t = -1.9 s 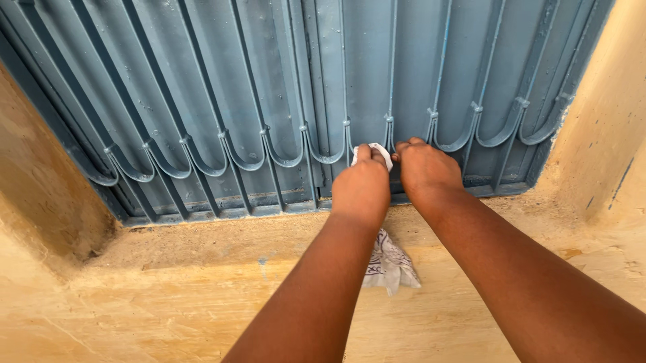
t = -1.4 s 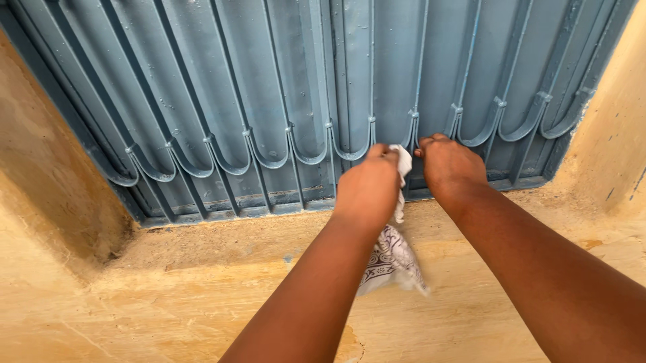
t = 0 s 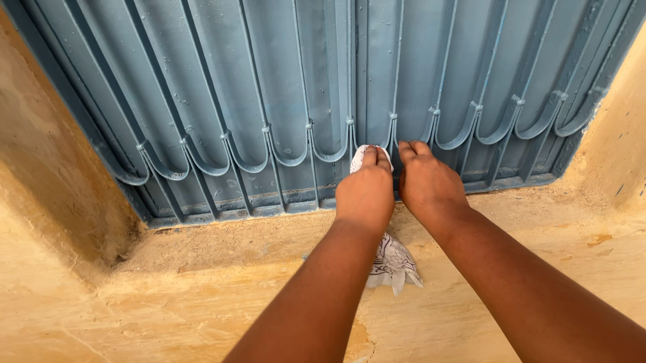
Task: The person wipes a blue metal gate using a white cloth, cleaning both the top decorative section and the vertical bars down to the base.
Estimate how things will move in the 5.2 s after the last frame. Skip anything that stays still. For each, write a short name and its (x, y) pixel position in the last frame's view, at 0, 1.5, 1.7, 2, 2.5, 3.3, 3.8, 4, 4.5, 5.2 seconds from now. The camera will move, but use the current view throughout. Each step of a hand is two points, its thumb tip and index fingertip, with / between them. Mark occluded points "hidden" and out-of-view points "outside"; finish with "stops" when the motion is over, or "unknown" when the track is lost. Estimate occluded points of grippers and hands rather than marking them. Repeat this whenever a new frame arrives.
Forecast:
white cloth with purple paisley pattern: (390, 250) (340, 246) (339, 248) (335, 247) (262, 239) (265, 255) (257, 255) (273, 247) (303, 242) (297, 247)
left hand: (374, 186)/(376, 153) (329, 177)/(335, 155) (328, 181)/(331, 157) (325, 177)/(331, 154) (255, 159)/(262, 137) (252, 179)/(252, 158) (245, 181)/(249, 161) (268, 175)/(274, 147) (288, 171)/(292, 157) (285, 177)/(290, 163)
right hand: (413, 177)/(404, 145) (356, 173)/(358, 143) (359, 176)/(359, 145) (360, 176)/(356, 146) (339, 168)/(342, 158) (316, 183)/(315, 150) (321, 183)/(316, 151) (321, 186)/(320, 160) (326, 190)/(315, 151) (325, 191)/(313, 150)

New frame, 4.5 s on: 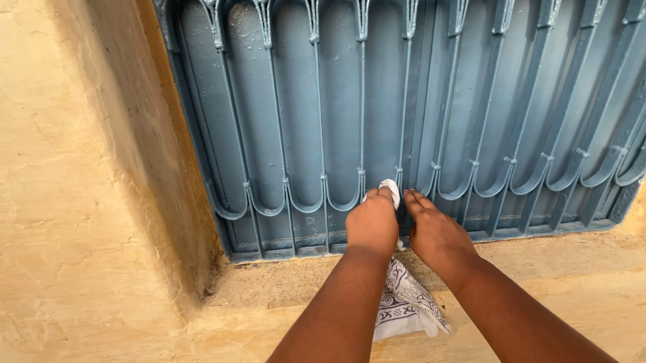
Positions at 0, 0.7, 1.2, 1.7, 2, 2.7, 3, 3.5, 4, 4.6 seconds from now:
white cloth with purple paisley pattern: (399, 280) (397, 286) (401, 288) (339, 285) (325, 294) (317, 290) (317, 293) (313, 294) (279, 287) (276, 300)
left hand: (381, 212)/(383, 198) (382, 217)/(385, 204) (383, 212)/(390, 199) (324, 198)/(321, 184) (310, 214)/(309, 203) (305, 222)/(309, 202) (306, 228)/(307, 203) (299, 233)/(306, 203) (260, 229)/(260, 196) (260, 234)/(266, 211)
right hand: (425, 230)/(408, 194) (426, 231)/(409, 193) (433, 233)/(414, 196) (425, 233)/(412, 194) (387, 224)/(383, 211) (332, 231)/(331, 205) (331, 235)/(330, 206) (335, 236)/(331, 208) (322, 235)/(327, 203) (296, 242)/(296, 209)

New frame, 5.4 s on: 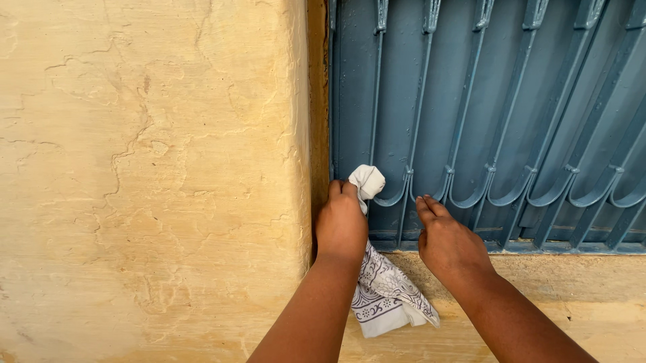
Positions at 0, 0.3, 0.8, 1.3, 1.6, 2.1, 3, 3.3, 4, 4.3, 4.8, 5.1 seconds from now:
white cloth with purple paisley pattern: (378, 270) (382, 273) (371, 273) (369, 317) (366, 320) (390, 311) (398, 313) (441, 302) (439, 312) (442, 310) (464, 307) (470, 308)
left hand: (350, 204)/(350, 188) (356, 205)/(354, 192) (353, 219)/(366, 235) (350, 232)/(336, 226) (348, 237)/(341, 236) (372, 236)/(362, 225) (373, 256)/(373, 231) (393, 252)/(380, 222) (409, 256)/(393, 228) (409, 258)/(393, 229) (423, 255)/(394, 228) (423, 257)/(394, 228)
right hand: (431, 234)/(423, 200) (404, 230)/(413, 208) (369, 229)/(380, 201) (337, 264)/(344, 242) (342, 271)/(349, 255) (381, 274)/(381, 248) (385, 262)/(387, 246) (429, 248)/(430, 236) (421, 259)/(415, 247) (430, 261)/(419, 250) (457, 251)/(440, 242) (464, 252)/(444, 245)

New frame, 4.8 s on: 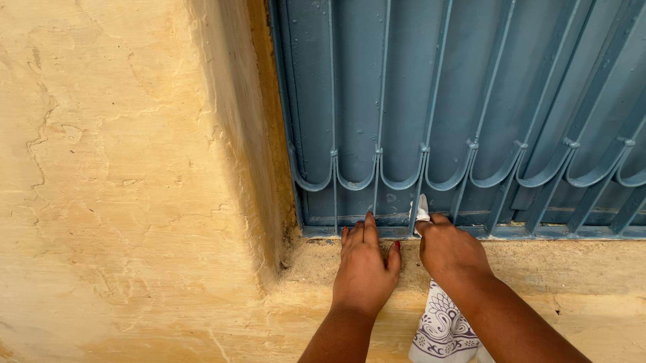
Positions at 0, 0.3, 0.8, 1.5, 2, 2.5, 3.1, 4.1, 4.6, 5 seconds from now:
white cloth with purple paisley pattern: (439, 300) (446, 302) (517, 304) (505, 298) (509, 310) (545, 298) (546, 305) (548, 315) (582, 302) (572, 305)
left hand: (394, 245)/(365, 215) (394, 247)/(366, 214) (442, 255)/(438, 221) (463, 255)/(453, 222) (461, 254)/(452, 226) (467, 256)/(457, 236) (533, 243)/(512, 212) (520, 245)/(492, 213) (521, 243)/(489, 211) (523, 241)/(488, 212)
right hand: (434, 239)/(418, 229) (442, 241)/(423, 232) (496, 233)/(484, 211) (492, 233)/(476, 221) (495, 245)/(475, 235) (533, 233)/(521, 224) (529, 243)/(514, 236) (533, 242)/(515, 232) (575, 225)/(558, 215) (566, 234)/(549, 228)

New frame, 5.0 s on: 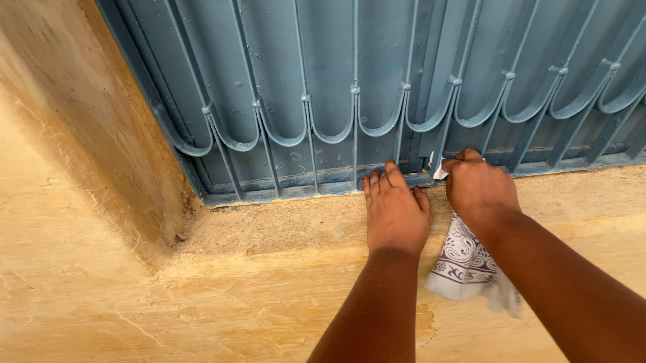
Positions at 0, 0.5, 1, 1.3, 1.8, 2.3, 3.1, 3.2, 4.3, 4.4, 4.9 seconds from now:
white cloth with purple paisley pattern: (461, 244) (466, 252) (490, 245) (512, 246) (521, 250) (534, 246) (608, 225) (607, 229) (617, 235) (642, 227) (609, 240)
left hand: (415, 187)/(385, 161) (417, 187)/(385, 159) (420, 189)/(384, 160) (422, 189)/(388, 152) (512, 182)/(497, 156) (501, 192)/(479, 160) (521, 188)/(504, 167) (528, 186)/(513, 160) (544, 173)/(523, 154) (553, 175)/(532, 153) (582, 181)/(571, 152)
right hand: (458, 176)/(446, 172) (459, 185)/(448, 176) (489, 184)/(473, 173) (504, 182)/(490, 171) (504, 188)/(493, 183) (516, 186)/(497, 184) (609, 158)/(581, 147) (606, 161)/(577, 149) (599, 180)/(566, 171) (639, 162)/(608, 152) (598, 177)/(573, 172)

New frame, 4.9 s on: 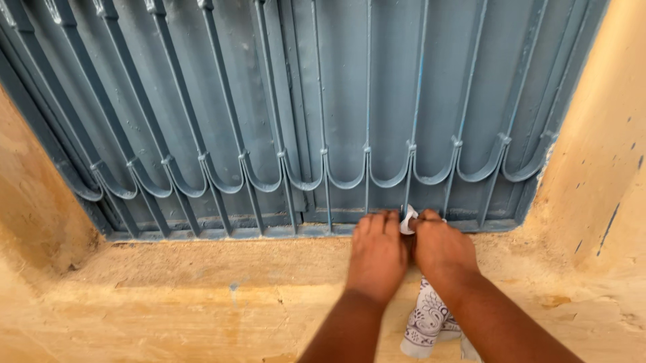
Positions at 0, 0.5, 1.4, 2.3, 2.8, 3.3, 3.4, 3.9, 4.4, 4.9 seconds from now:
white cloth with purple paisley pattern: (429, 298) (432, 297) (477, 302) (515, 301) (437, 291) (428, 285) (428, 282) (397, 276) (276, 241) (297, 259)
left hand: (397, 239)/(393, 212) (408, 239)/(398, 211) (412, 235)/(399, 214) (410, 234)/(397, 214) (409, 235)/(398, 213) (414, 230)/(404, 205) (421, 237)/(409, 210) (391, 252)/(388, 219) (256, 190)/(251, 162) (277, 225)/(274, 203)
right hand: (422, 236)/(410, 230) (421, 230)/(413, 225) (468, 235)/(451, 228) (506, 232)/(500, 226) (424, 231)/(415, 222) (426, 223)/(417, 215) (429, 219)/(418, 214) (417, 234)/(404, 221) (320, 196)/(338, 195) (318, 205)/(332, 219)

